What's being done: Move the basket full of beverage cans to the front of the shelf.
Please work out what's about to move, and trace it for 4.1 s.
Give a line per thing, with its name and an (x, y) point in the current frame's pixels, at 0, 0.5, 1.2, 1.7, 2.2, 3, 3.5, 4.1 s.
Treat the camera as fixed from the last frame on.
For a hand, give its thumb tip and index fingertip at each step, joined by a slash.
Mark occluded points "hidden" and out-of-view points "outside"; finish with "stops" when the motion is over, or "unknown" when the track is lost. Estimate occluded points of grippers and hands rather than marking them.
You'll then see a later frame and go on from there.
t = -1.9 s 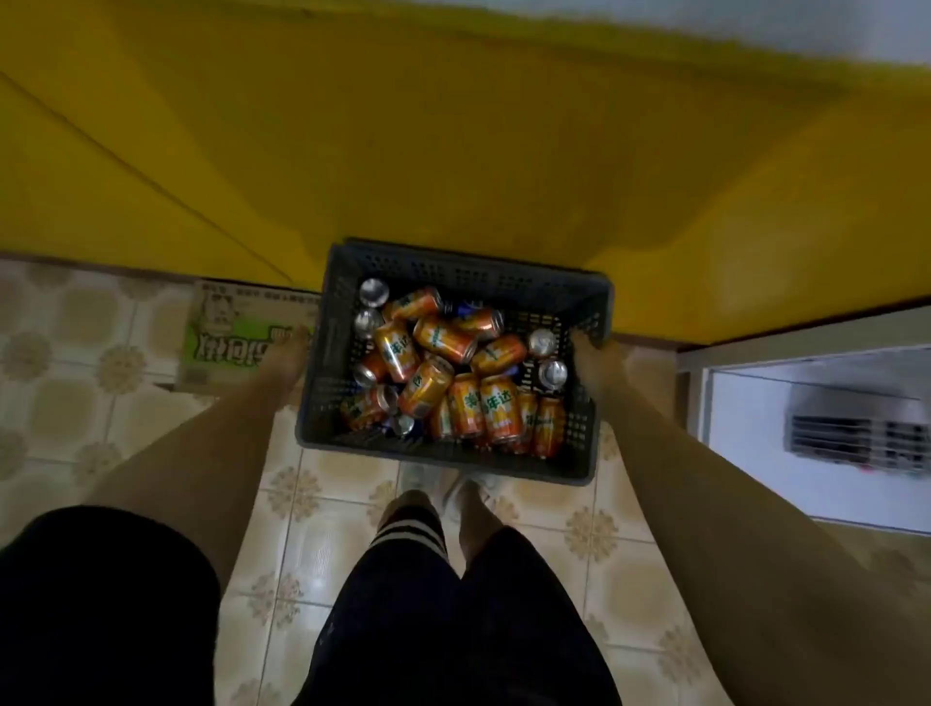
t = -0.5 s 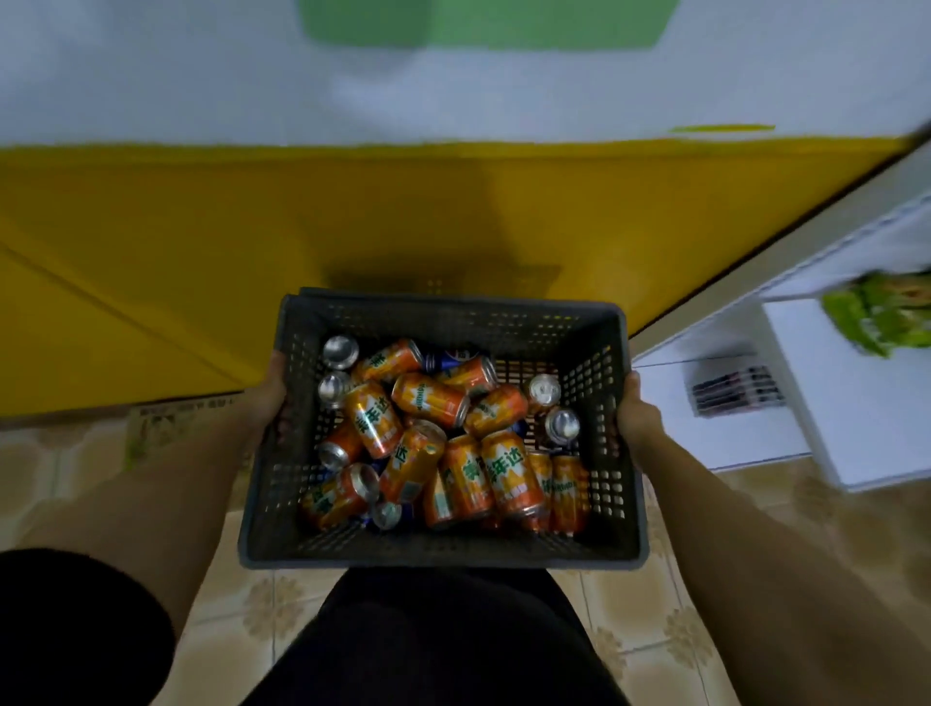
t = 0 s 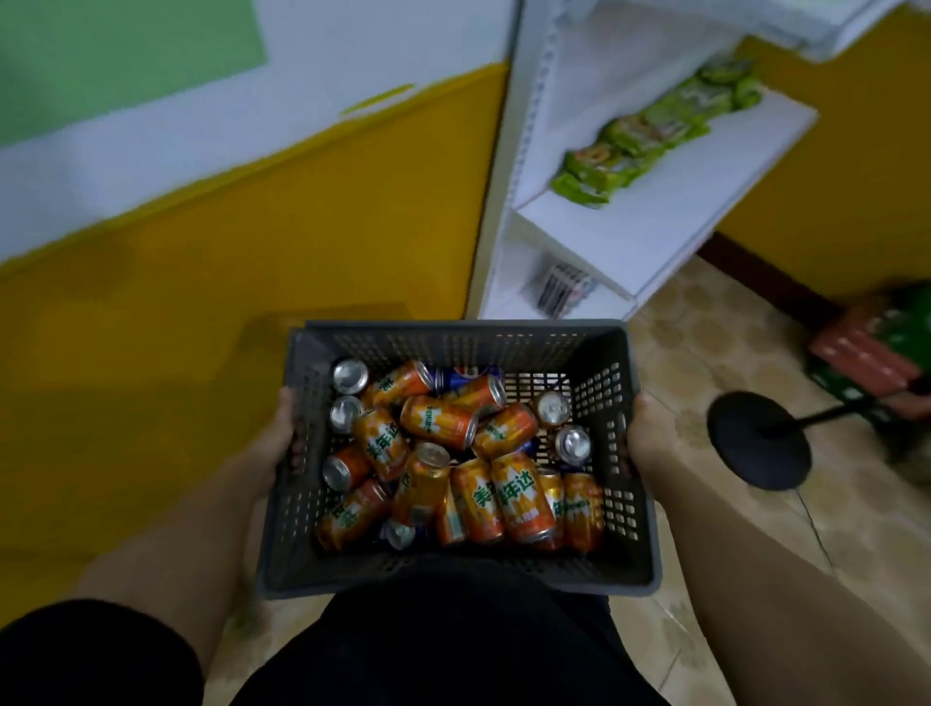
dark gray plastic basket: (460, 457) (699, 533) outside outside outside outside outside outside
left hand: (291, 382)/(314, 443) (579, 381)/(566, 432) outside outside outside outside outside outside
right hand: (642, 390)/(609, 422) outside/(873, 586) outside outside outside outside outside outside

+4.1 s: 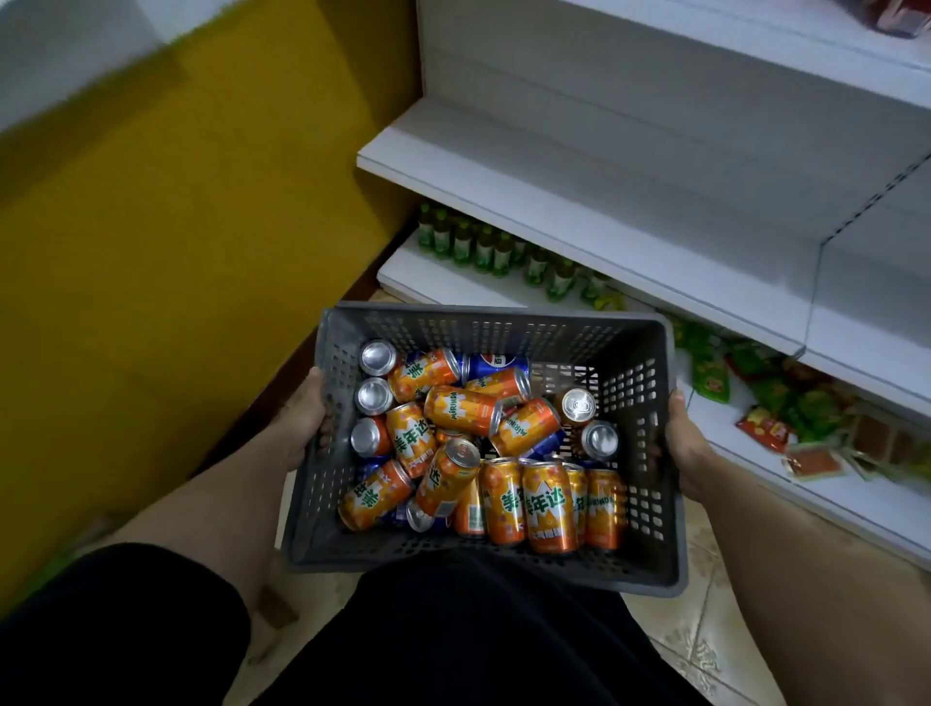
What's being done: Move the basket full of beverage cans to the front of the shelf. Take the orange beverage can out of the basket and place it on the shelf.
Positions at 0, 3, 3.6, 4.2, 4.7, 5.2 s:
dark gray plastic basket: (489, 447) hidden (491, 356) stops
orange soda can: (548, 507) (548, 507) (548, 507) (457, 383) (464, 341) (461, 255)

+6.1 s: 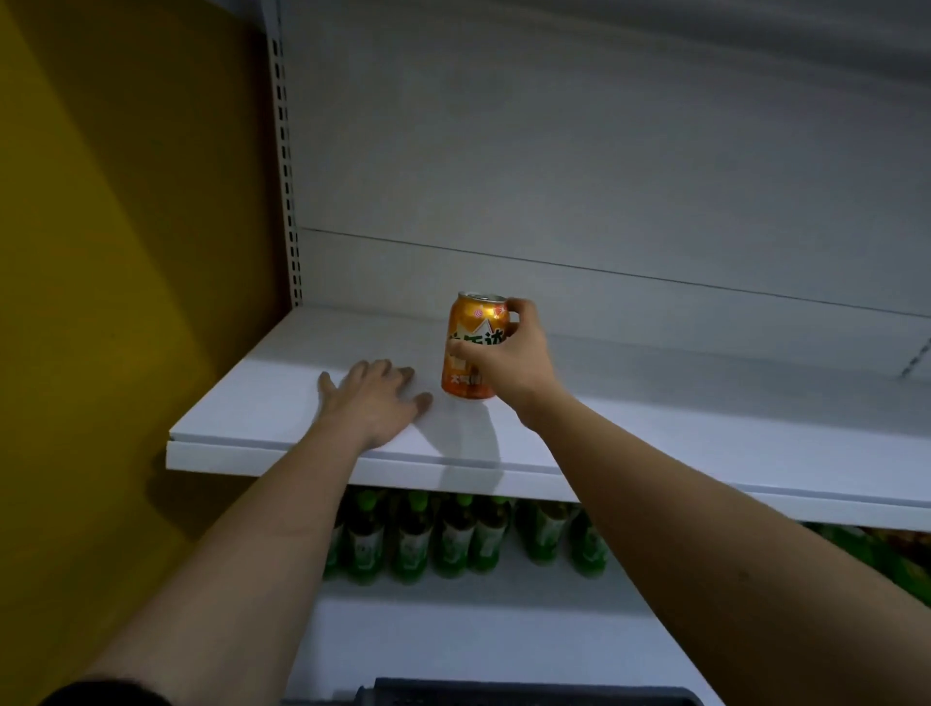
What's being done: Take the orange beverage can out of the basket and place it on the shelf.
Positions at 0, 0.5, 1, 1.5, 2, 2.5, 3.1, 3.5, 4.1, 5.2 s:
orange soda can: (474, 345) (428, 302) (422, 293) stops
orange soda can: outside outside outside outside outside outside outside outside outside (548, 436)
left hand: (429, 391)/(410, 370) (432, 394)/(419, 366) (434, 394)/(418, 366) (433, 394)/(414, 371) (408, 424)/(414, 431) (469, 696)/outside outside outside outside (446, 409)/(440, 409)
right hand: (453, 343)/(497, 301) (409, 303)/(441, 279) (405, 295)/(436, 277) (425, 321)/(445, 322) (497, 442)/(502, 462) outside outside outside outside (528, 389)/(533, 396)

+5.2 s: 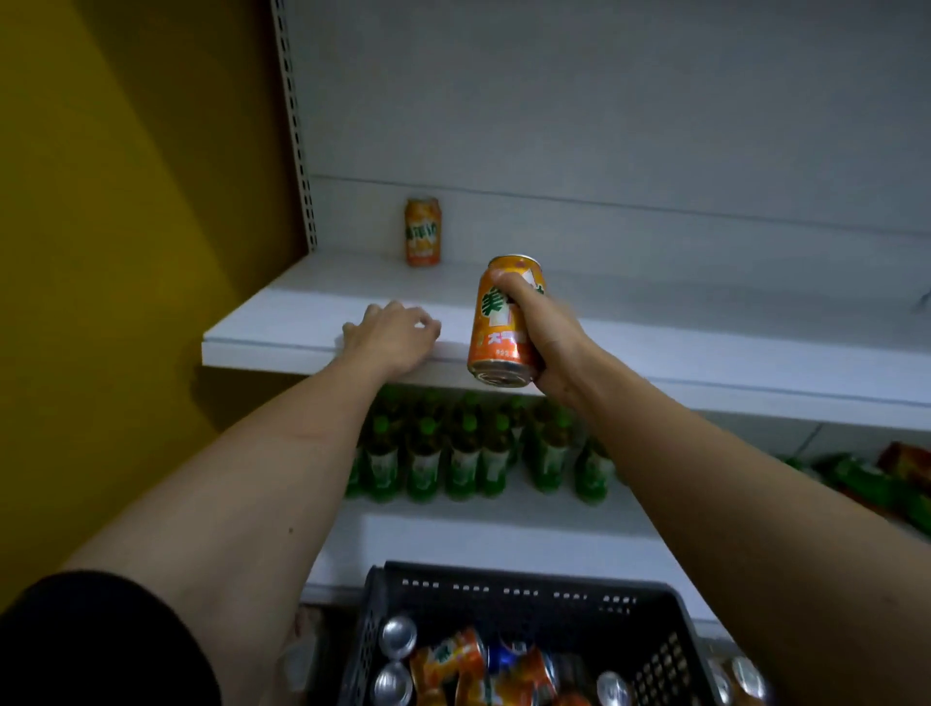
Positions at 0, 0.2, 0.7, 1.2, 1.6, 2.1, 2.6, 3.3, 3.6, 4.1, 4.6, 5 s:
orange soda can: (506, 320) (482, 288) (463, 244) (457, 236) stops
orange soda can: outside outside outside outside outside outside outside outside outside outside outside (559, 553)
left hand: (432, 318)/(430, 323) (449, 317)/(431, 311) (447, 323)/(442, 299) (449, 321)/(443, 299) (449, 323)/(441, 300) (428, 317)/(422, 312) (483, 397)/(489, 421) outside outside outside outside (510, 488)/(497, 475)
right hand: (487, 280)/(502, 297) (455, 260)/(491, 251) (447, 223)/(478, 212) (442, 226)/(466, 211) (443, 242)/(477, 241) (460, 290)/(480, 300) (522, 404)/(531, 421) outside outside outside outside (539, 495)/(545, 499)

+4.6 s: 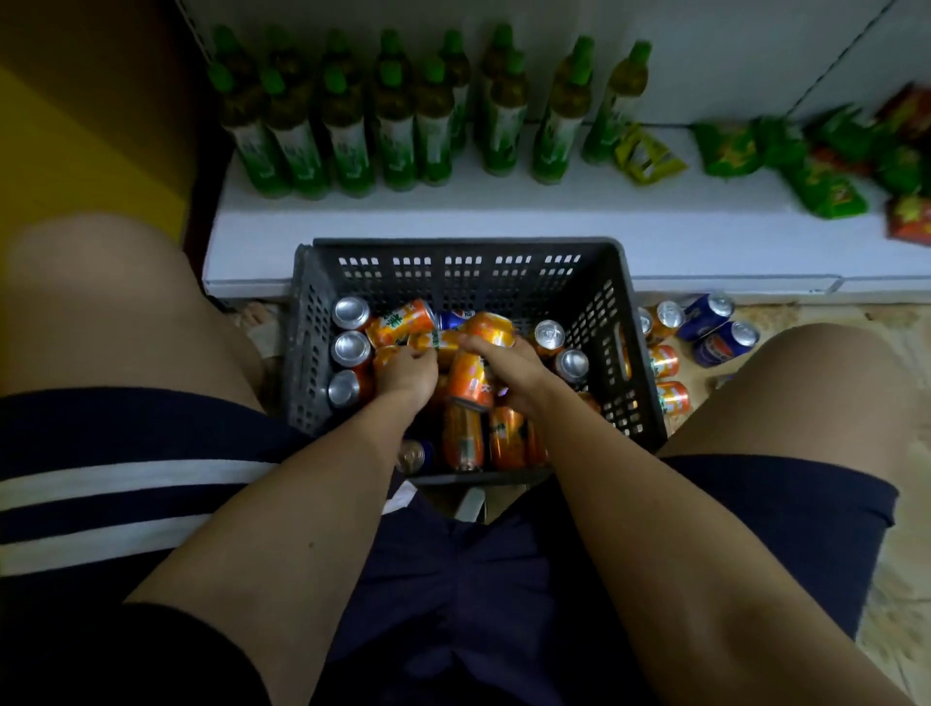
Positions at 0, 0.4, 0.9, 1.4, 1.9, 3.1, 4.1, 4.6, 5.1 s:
orange soda can: (479, 361) (459, 123) outside outside outside outside stops
left hand: (430, 347)/(438, 362) (412, 83)/(399, 77) outside outside outside outside (531, 351)/(540, 366) (520, 407)/(525, 411) (512, 407)/(510, 414)
right hand: (448, 338)/(474, 352) (446, 76)/(467, 111) outside outside outside outside (543, 376)/(548, 367) (548, 417)/(546, 391) (530, 428)/(544, 381)

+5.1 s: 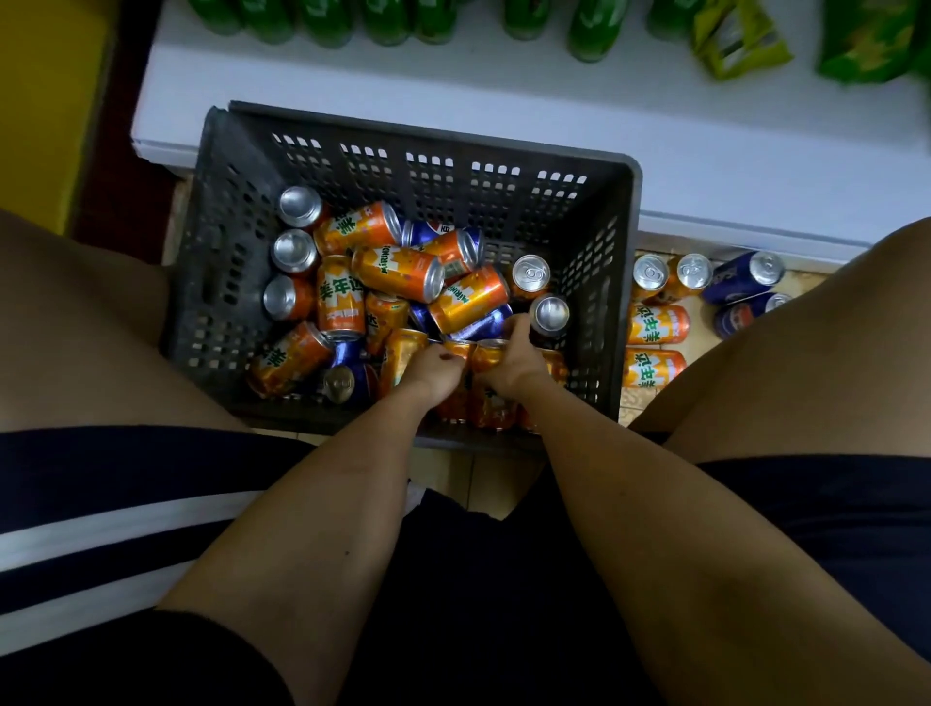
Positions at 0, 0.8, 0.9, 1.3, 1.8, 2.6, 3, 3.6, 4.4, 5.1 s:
orange soda can: (493, 384) (504, 282) (513, 227) hidden hidden hidden outside hidden hidden hidden
left hand: (459, 354)/(459, 359) (445, 240)/(450, 250) (440, 163)/(442, 169) unknown
right hand: (476, 381)/(510, 327) (477, 265)/(518, 216) (473, 190)/(521, 141) unknown

